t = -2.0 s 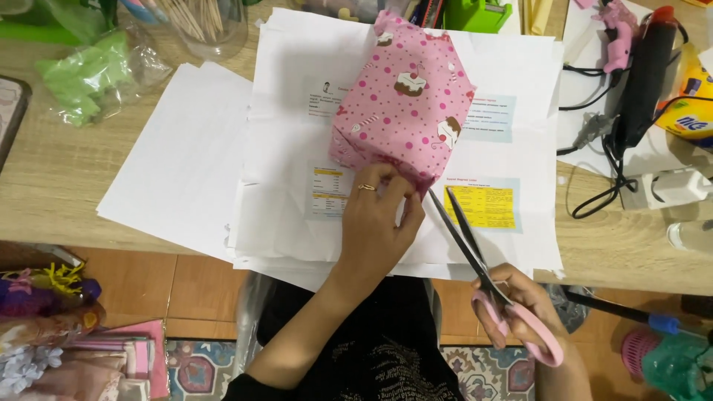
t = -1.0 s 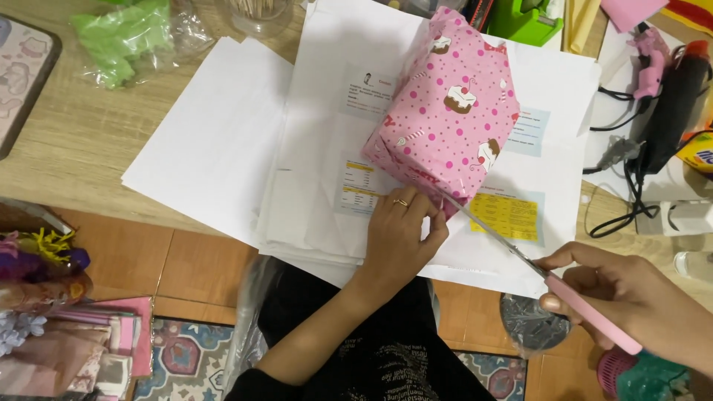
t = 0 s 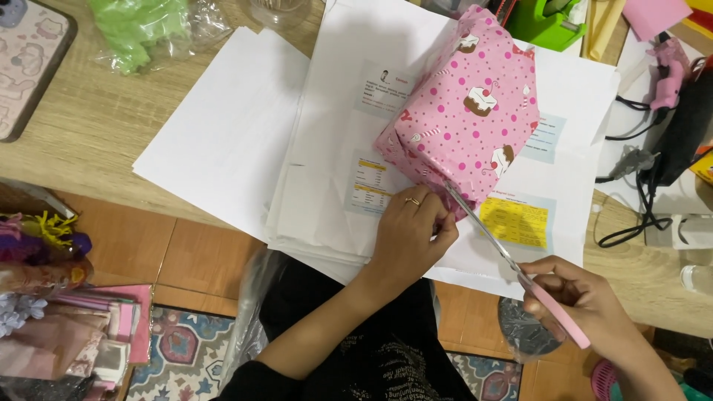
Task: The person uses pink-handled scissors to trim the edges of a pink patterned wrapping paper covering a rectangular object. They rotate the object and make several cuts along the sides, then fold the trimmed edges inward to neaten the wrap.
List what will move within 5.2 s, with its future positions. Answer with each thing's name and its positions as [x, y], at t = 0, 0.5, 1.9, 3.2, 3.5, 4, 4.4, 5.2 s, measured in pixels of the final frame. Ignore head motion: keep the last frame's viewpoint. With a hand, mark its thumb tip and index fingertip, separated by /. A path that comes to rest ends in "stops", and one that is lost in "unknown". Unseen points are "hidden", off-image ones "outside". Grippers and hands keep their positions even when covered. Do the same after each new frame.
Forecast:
pink-handled scissors: [515, 268] [521, 262] [485, 260] [462, 268] [472, 273] [490, 261] [484, 248] [488, 258]
box wrapped in pink patterned paper: [462, 115] [463, 115] [480, 120] [502, 143] [494, 140] [493, 139] [490, 139] [497, 144]
left hand: [442, 213]/[435, 225] [443, 218]/[436, 227] [448, 217]/[434, 228] [450, 196]/[442, 204] [448, 197]/[440, 202] [446, 204]/[437, 208] [443, 205]/[433, 209] [454, 212]/[446, 217]
right hand: [529, 307]/[522, 277] [533, 301]/[526, 272] [496, 302]/[485, 280] [459, 309]/[457, 285] [469, 311]/[470, 284] [492, 295]/[490, 272] [490, 280]/[486, 266] [492, 293]/[488, 272]

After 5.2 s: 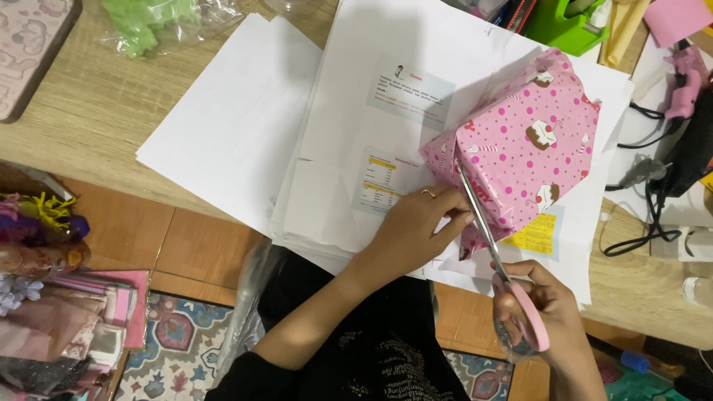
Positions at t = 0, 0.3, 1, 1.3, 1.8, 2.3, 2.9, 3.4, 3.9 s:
pink-handled scissors: [498, 263] [511, 276] [499, 267] [496, 264] [522, 284] [511, 285] [506, 278] [504, 274] [499, 279]
box wrapped in pink patterned paper: [517, 148] [528, 149] [528, 148] [528, 148] [531, 149] stops
left hand: [468, 216]/[459, 220] [442, 171]/[436, 165] [448, 160]/[441, 153] [447, 163]/[442, 151] [458, 169]/[438, 170] stops
right hand: [501, 298]/[496, 277] [519, 322]/[512, 295] [507, 301]/[502, 282] [504, 298]/[499, 282] [549, 337]/[521, 313] [518, 327]/[514, 302] [510, 315]/[506, 289] [509, 310]/[505, 288] [505, 316]/[502, 291]

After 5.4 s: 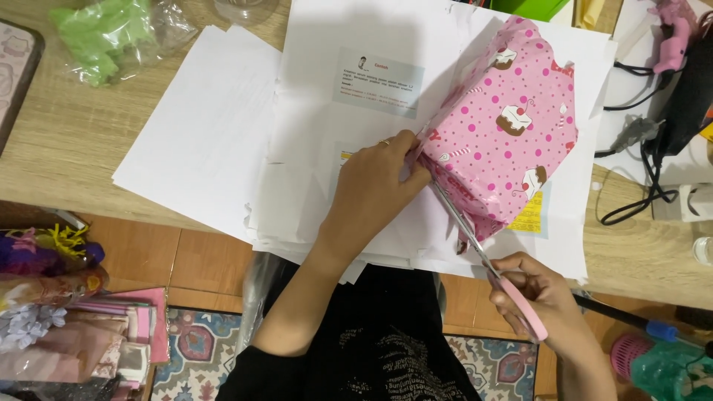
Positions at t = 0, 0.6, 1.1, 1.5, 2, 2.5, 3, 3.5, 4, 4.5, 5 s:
pink-handled scissors: [486, 260] [496, 267] [488, 258] [487, 257] [489, 257] [491, 264] [490, 262] [487, 259] [477, 284] [600, 186] [567, 188]
box wrapped in pink patterned paper: [499, 129] [500, 126] [500, 128] [500, 130] [500, 135] [503, 135] [507, 135] [505, 132] [495, 125] [479, 126] [497, 144]
left hand: [417, 169]/[407, 166] [427, 163]/[414, 164] [422, 166]/[412, 165] [424, 166]/[412, 166] [418, 165]/[409, 170] [424, 169]/[415, 160] [427, 173]/[415, 185] [419, 173]/[406, 183] [407, 163]/[393, 171] [378, 155]/[387, 130] [383, 172]/[405, 170]
right hand: [492, 297]/[491, 277] [527, 304]/[495, 283] [526, 282]/[492, 295] [515, 274]/[490, 290] [514, 275]/[513, 295] [518, 292]/[503, 292] [514, 286]/[507, 303] [515, 282]/[512, 300] [508, 324]/[484, 309] [578, 231]/[616, 216] [571, 203]/[581, 193]

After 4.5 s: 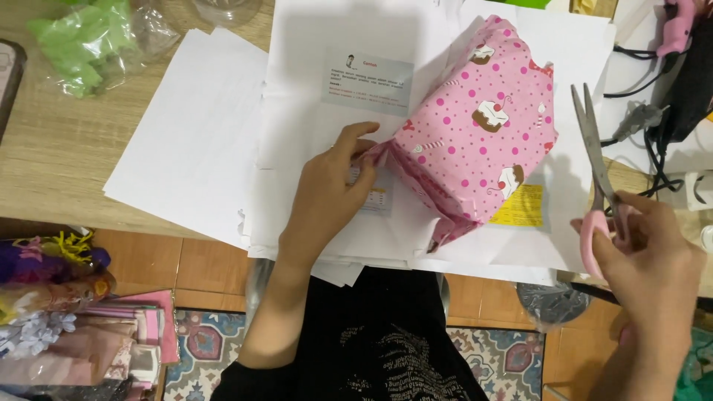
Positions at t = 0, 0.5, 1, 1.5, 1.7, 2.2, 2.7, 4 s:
pink-handled scissors: [602, 184] [567, 188] [568, 176] stops
box wrapped in pink patterned paper: [474, 129] [492, 147] [494, 132] [497, 129] [498, 133] [496, 128] [458, 124] [455, 127]
left hand: [370, 162]/[379, 136] [377, 179]/[399, 175] [375, 180]/[401, 171] [431, 230]/[449, 214] [411, 233]/[424, 216] [425, 231]/[423, 217] [420, 222]/[411, 204] [431, 253]/[430, 251]
right hand: [580, 230]/[619, 214] [572, 202]/[582, 191] [431, 243]/[437, 215] [425, 261]/[429, 230] [420, 261]/[430, 215] [452, 261]/[449, 225] [476, 248]/[463, 234] [437, 251]/[436, 245]

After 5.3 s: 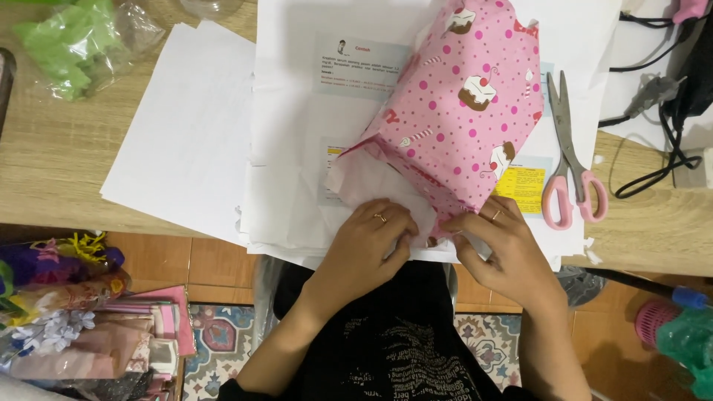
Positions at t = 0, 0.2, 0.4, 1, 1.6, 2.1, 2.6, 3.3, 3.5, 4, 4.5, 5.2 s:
box wrapped in pink patterned paper: [459, 111] [464, 110] [457, 101] [458, 90] [463, 89] [478, 91] [479, 84] [475, 90] [468, 93] [457, 96] [446, 95] [501, 158]
left hand: [406, 237]/[413, 234] [407, 224]/[418, 217] [408, 221]/[422, 210] [439, 232]/[468, 196] [454, 241]/[459, 193] [478, 252]/[462, 188] [485, 248]/[481, 177] [487, 240]/[491, 182] [487, 241]/[492, 185] [451, 214]/[445, 171] [490, 249]/[482, 224] [408, 219]/[394, 238]
right hand: [456, 232]/[448, 234] [449, 225]/[452, 231] [467, 216]/[453, 213] [463, 219]/[499, 181] [504, 201]/[526, 184] [511, 207]/[533, 196] [491, 183]/[516, 176] [510, 183]/[524, 198] [509, 184]/[529, 204] [498, 188]/[535, 175] [450, 207]/[474, 162] [551, 216]/[549, 204]

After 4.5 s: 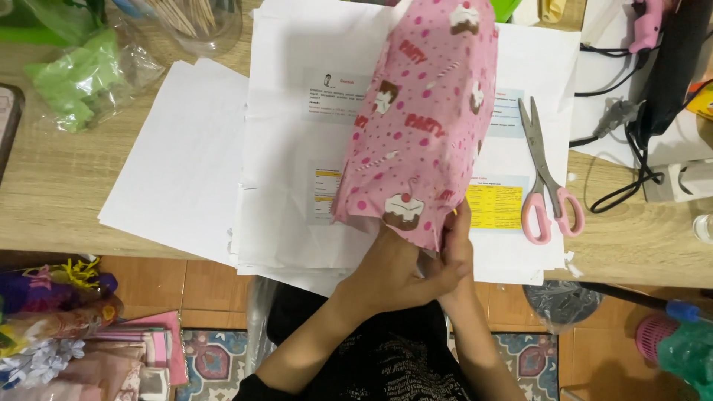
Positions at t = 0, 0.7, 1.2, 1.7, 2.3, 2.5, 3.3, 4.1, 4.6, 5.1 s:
box wrapped in pink patterned paper: [421, 120] [469, 177] [444, 167] [428, 178] [424, 199] [416, 194] [351, 128] [348, 143] [349, 142] [355, 143]
left hand: [465, 262]/[457, 238] [386, 235]/[375, 253] [332, 208]/[339, 207] [327, 192]/[331, 210] [335, 194]/[349, 169] [319, 158]/[339, 145] [410, 152]/[391, 89] [405, 178]/[392, 114] [413, 181]/[404, 117] [423, 184]/[417, 120]
right hand: [432, 223]/[452, 180] [518, 228]/[516, 218] [475, 213]/[488, 192] [500, 198]/[522, 171] [540, 212]/[562, 217] [531, 226]/[543, 234] [477, 245]/[441, 212] [479, 210]/[447, 194] [462, 180]/[434, 146] [419, 205]/[439, 174]

